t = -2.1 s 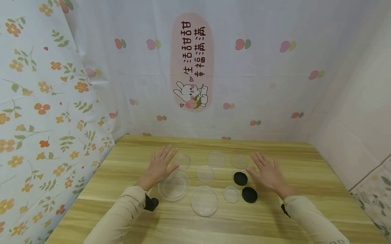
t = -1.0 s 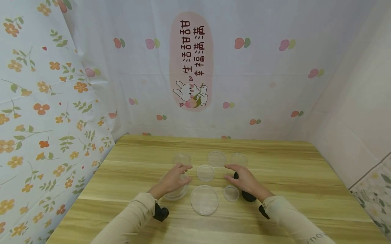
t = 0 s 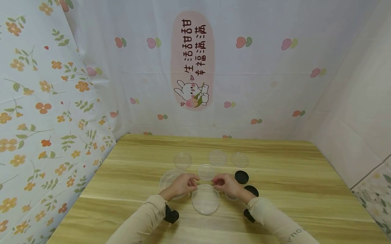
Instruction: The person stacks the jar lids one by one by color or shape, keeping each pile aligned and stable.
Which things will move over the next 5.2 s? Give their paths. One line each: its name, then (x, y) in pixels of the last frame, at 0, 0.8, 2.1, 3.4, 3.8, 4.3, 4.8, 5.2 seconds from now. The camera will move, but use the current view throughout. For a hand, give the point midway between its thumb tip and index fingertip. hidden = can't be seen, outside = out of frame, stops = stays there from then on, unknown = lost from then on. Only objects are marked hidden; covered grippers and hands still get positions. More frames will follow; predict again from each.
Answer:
large clear plastic lid: (205, 199) (206, 199) (207, 194) (189, 182) (182, 179) (174, 180) stops
left hand: (200, 185) (200, 187) (200, 183) (181, 173) (175, 171) (167, 172) stops
right hand: (215, 186) (215, 188) (217, 185) (199, 172) (192, 170) (185, 171) stops

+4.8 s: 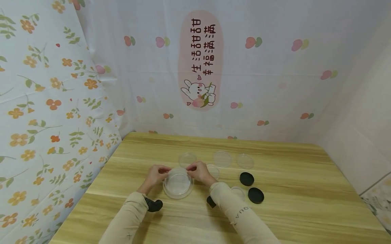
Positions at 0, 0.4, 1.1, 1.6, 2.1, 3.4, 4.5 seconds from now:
left hand: (171, 173) (171, 174) (174, 175) (174, 175) (176, 164) (182, 162) (179, 157)
right hand: (189, 172) (189, 173) (192, 173) (193, 173) (196, 164) (198, 160) (196, 155)

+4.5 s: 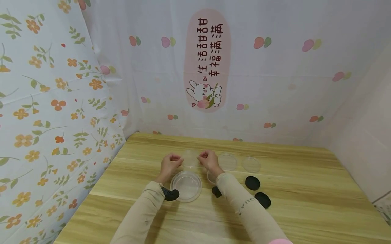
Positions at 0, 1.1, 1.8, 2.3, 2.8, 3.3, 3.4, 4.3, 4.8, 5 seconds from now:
small clear plastic lid: (190, 159) (185, 175) (186, 181) (185, 183) stops
left hand: (183, 160) (177, 174) (179, 180) (179, 181) (180, 181) (180, 179) (181, 178) (203, 172) (212, 173) (212, 173)
right hand: (200, 158) (196, 173) (196, 179) (196, 180) (196, 180) (195, 180) (196, 179) (220, 172) (227, 174) (230, 175)

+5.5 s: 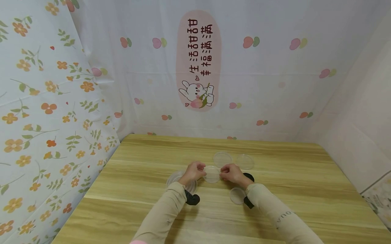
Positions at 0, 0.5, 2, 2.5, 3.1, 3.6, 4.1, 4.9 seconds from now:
small clear plastic lid: (212, 174) (213, 175) (193, 172) (181, 176) (180, 182) (182, 183) (185, 181) (186, 181)
left hand: (208, 171) (208, 173) (189, 167) (178, 172) (176, 177) (177, 178) (181, 178) (184, 172)
right hand: (223, 174) (221, 174) (203, 169) (193, 172) (190, 177) (191, 178) (194, 176) (199, 173)

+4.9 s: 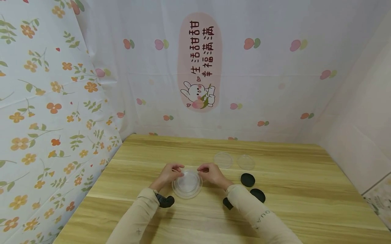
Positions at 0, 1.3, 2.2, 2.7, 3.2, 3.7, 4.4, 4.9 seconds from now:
left hand: (185, 172) (217, 159) (218, 162) (216, 164) (215, 166) (214, 167) (214, 161) (210, 160)
right hand: (201, 173) (235, 161) (233, 162) (232, 164) (231, 166) (231, 166) (230, 161) (227, 160)

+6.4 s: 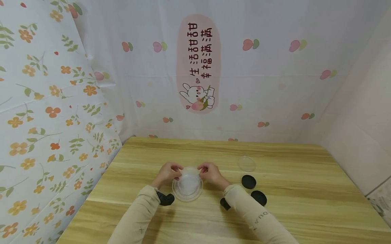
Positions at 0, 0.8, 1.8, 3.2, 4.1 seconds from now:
left hand: (183, 173) (181, 177) (180, 176) (227, 163) (237, 168)
right hand: (201, 173) (198, 178) (199, 176) (244, 165) (259, 166)

